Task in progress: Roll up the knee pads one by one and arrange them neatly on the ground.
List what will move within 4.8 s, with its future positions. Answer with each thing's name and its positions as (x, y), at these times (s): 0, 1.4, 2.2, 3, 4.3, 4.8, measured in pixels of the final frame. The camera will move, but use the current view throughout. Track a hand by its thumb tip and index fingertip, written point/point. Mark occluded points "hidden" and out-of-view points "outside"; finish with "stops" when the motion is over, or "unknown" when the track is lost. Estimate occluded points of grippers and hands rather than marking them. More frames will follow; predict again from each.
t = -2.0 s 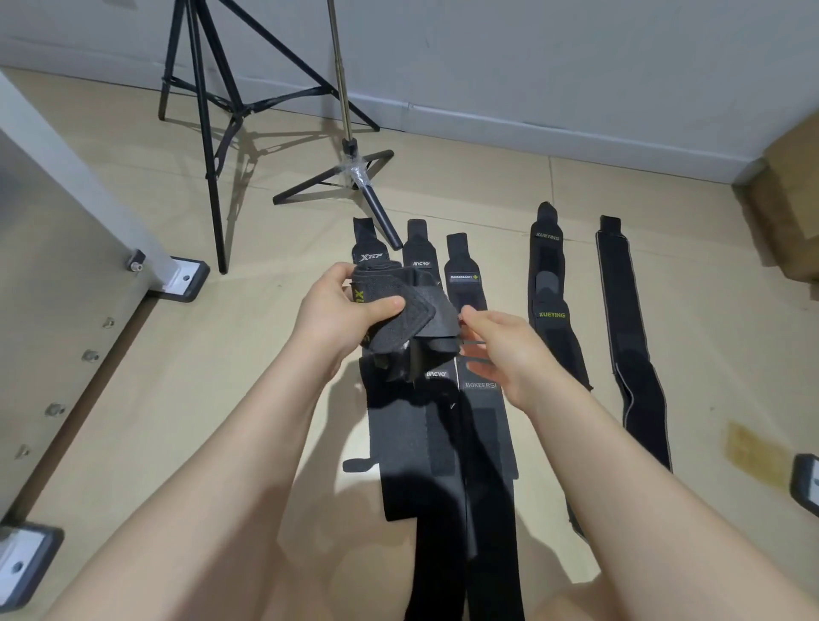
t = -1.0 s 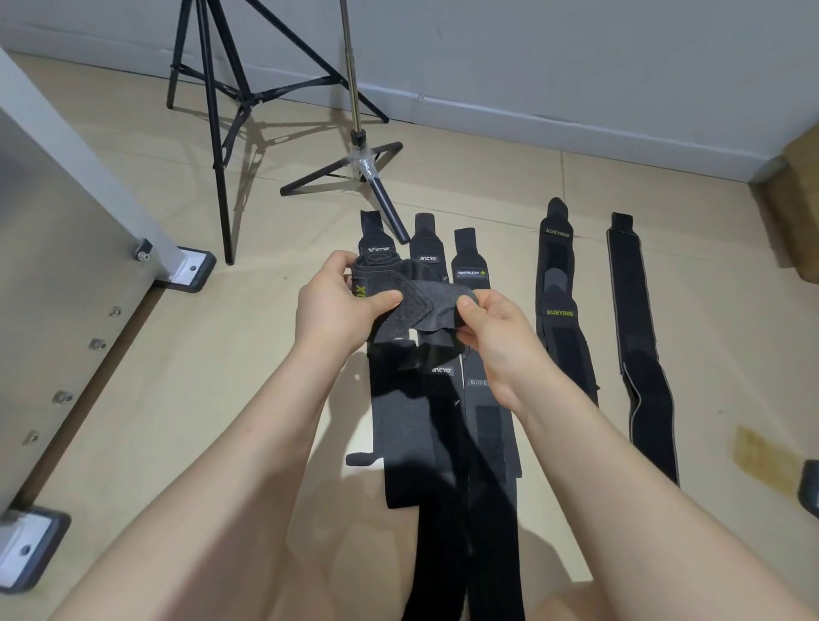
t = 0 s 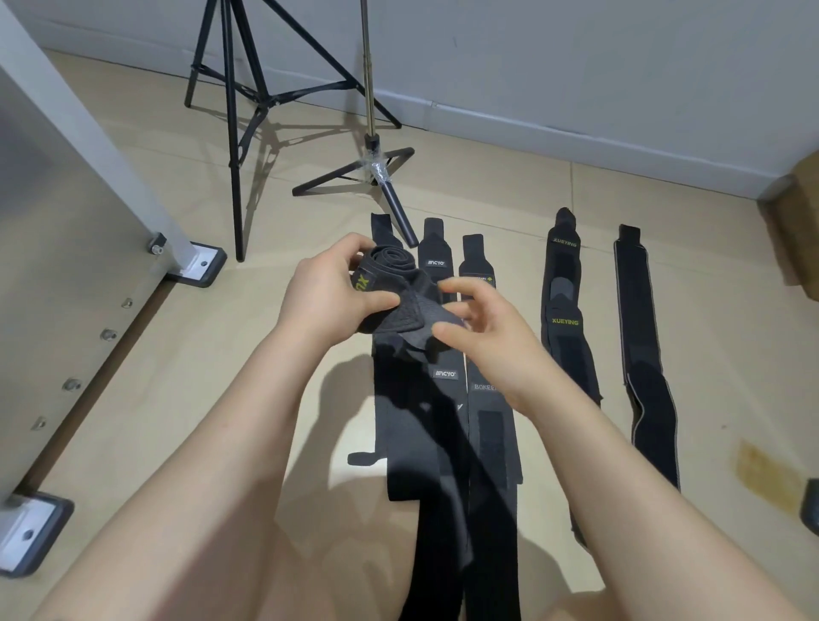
black XUEYING wrap with yellow logo: (402, 294) (413, 289) (430, 292) (433, 286) (460, 236) (492, 309)
left hand: (398, 294)/(382, 252) (409, 283)/(398, 236) (415, 305)/(398, 253) (411, 260)/(380, 252) (448, 238)/(456, 194) (487, 298)/(470, 278)
right hand: (432, 325)/(435, 293) (441, 375)/(449, 382) (450, 293)/(444, 282) (441, 300)/(457, 240) (496, 205)/(495, 203) (495, 294)/(509, 266)

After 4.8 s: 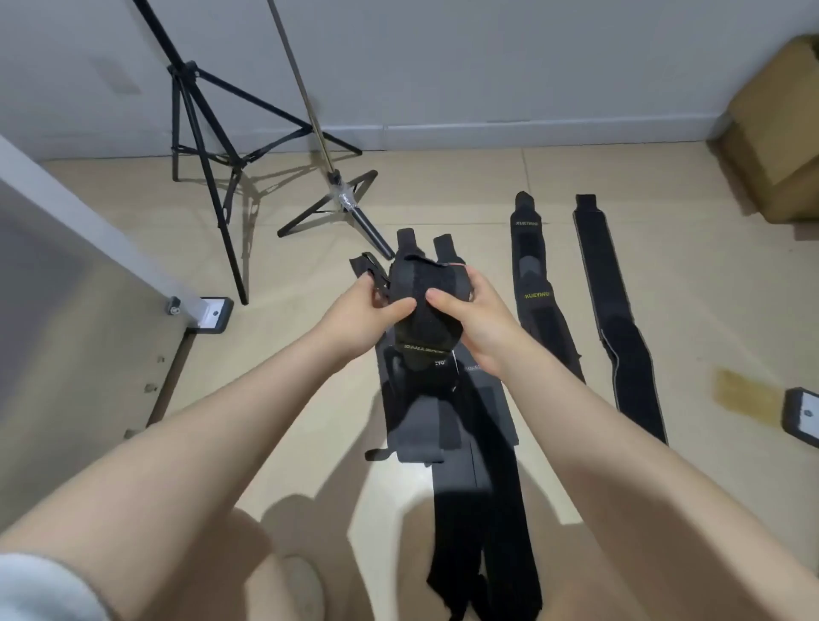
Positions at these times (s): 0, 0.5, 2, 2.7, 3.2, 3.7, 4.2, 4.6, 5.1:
black XUEYING wrap with yellow logo: (426, 305) (445, 335) (451, 274) (416, 298) (418, 309) (412, 310) (416, 311) (426, 310) (417, 285)
black XTEP wrap with white logo: (409, 403) (400, 358) (396, 386) stops
left hand: (415, 298)/(405, 285) (388, 383)/(405, 357) (406, 247)/(442, 262) (396, 264)/(386, 245) (399, 291)/(370, 248) (394, 292)/(385, 272) (404, 314)/(387, 284) (407, 302)/(398, 289) (401, 301)/(404, 290)
right hand: (423, 294)/(438, 268) (457, 306)/(453, 308) (449, 286)/(466, 237) (421, 360)/(423, 310) (424, 276)/(440, 257) (415, 262)/(406, 267) (428, 260)/(432, 262) (438, 262)/(416, 285) (412, 263)/(414, 262)

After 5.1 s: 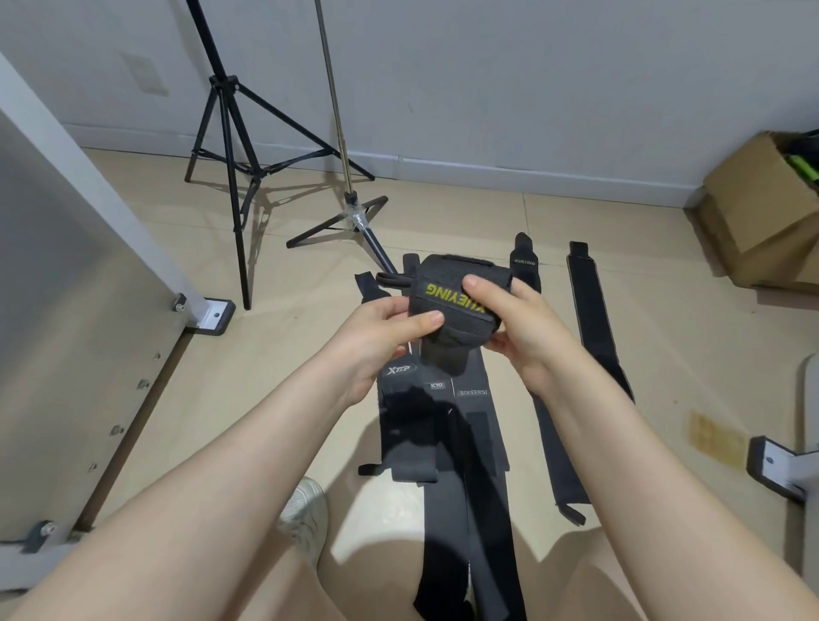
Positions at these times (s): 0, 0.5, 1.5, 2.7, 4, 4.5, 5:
black XUEYING wrap with yellow logo: (458, 301) (454, 308) (434, 335) (430, 304) (278, 373) stops
black XTEP wrap with white logo: (404, 397) (404, 397) (404, 397) (404, 397) (403, 375) (366, 394) (389, 391)
left hand: (443, 314)/(443, 304) (440, 300)/(444, 311) (443, 317)/(436, 302) (442, 286)/(444, 290) (348, 378)/(360, 363) (347, 398)/(352, 384) (382, 352)/(395, 361)
right hand: (458, 280)/(457, 280) (444, 320)/(463, 271) (469, 311)/(472, 314) (435, 290)/(419, 295) (387, 379)/(394, 379) (381, 398)/(387, 387) (379, 379)/(382, 376)

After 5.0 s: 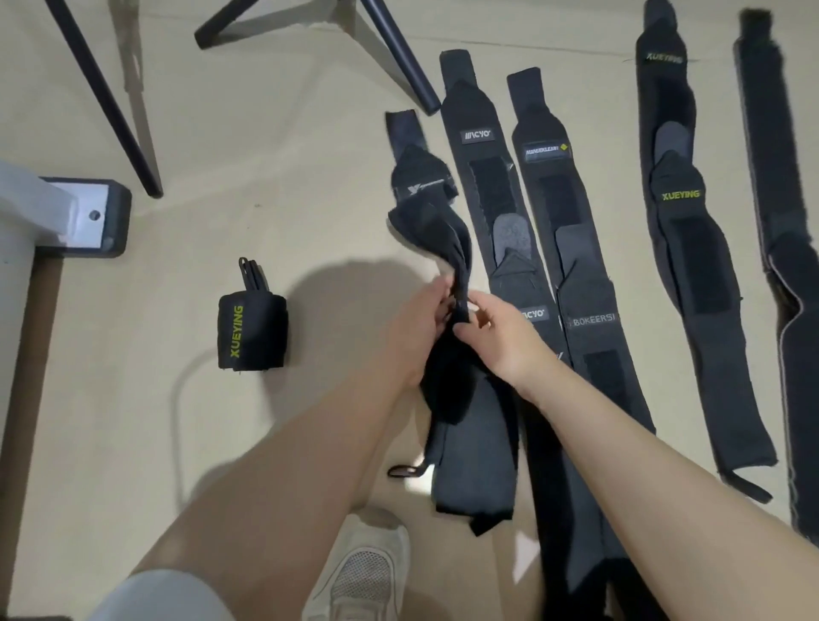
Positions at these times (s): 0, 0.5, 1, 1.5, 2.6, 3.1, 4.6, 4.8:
black XTEP wrap with white logo: (456, 333) (404, 259) (405, 258) (410, 240) (444, 289) (456, 323) (465, 348) (463, 344)
left hand: (450, 277)/(474, 291) (382, 238)/(352, 206) (410, 318)/(414, 279) (412, 262)/(413, 244) (462, 383)/(473, 324) (499, 514)/(485, 498) (487, 492)/(469, 467) (473, 472)/(466, 470)
right hand: (450, 327)/(450, 317) (463, 327)/(469, 283) (421, 409)/(431, 380) (466, 402)/(437, 385) (512, 503)/(501, 486) (498, 517)/(479, 498) (509, 475)/(518, 462) (508, 460)/(514, 458)

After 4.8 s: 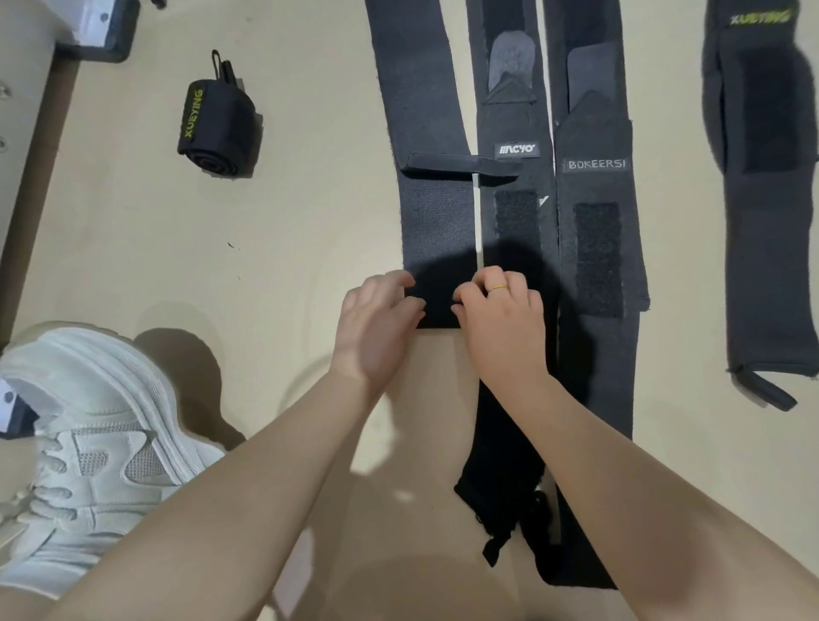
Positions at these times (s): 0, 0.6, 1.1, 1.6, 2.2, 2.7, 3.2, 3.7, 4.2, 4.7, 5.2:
black XTEP wrap with white logo: (430, 173) (417, 178) (412, 200) (422, 206) (416, 197) (420, 225) (419, 220) (418, 214) (411, 188) (420, 234) (422, 236)
left hand: (414, 305)/(412, 309) (411, 322)/(401, 309) (398, 327)/(394, 330) (410, 313)/(396, 314) (396, 288)/(390, 254) (421, 317)/(438, 286) (409, 312)/(414, 307) (406, 272)/(405, 276) (409, 260)/(404, 241) (406, 320)/(399, 286) (405, 267)/(386, 261)
right hand: (462, 312)/(468, 307) (465, 315)/(451, 304) (442, 331)/(445, 320) (431, 327)/(440, 308) (457, 298)/(440, 286) (454, 350)/(441, 336) (446, 297)/(445, 288) (441, 300)/(445, 275) (429, 273)/(445, 264) (414, 309)/(424, 293) (436, 334)/(445, 295)

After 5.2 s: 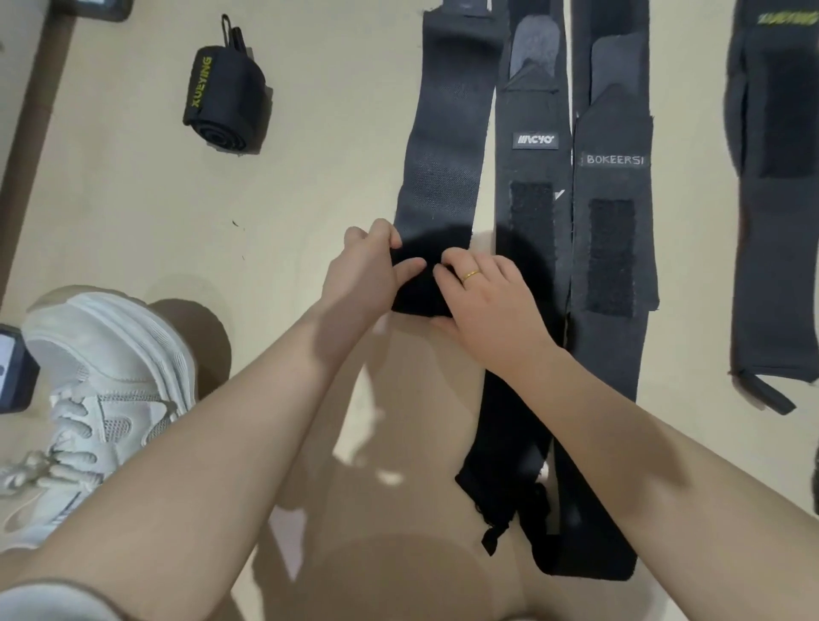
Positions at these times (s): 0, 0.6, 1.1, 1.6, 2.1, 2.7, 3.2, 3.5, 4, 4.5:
black XTEP wrap with white logo: (435, 224) (430, 245) (450, 240) (448, 236) (432, 221) (433, 186) outside hidden hidden hidden
left hand: (416, 255)/(396, 248) (405, 295)/(404, 268) (422, 264)/(404, 240) (430, 249)/(432, 251) (419, 248)/(421, 237) (387, 160)/(408, 188) unknown
right hand: (443, 325)/(454, 286) (437, 255)/(453, 250) (424, 315)/(466, 278) (428, 307)/(461, 291) (451, 285)/(479, 223) (454, 234)/(463, 191) outside unknown

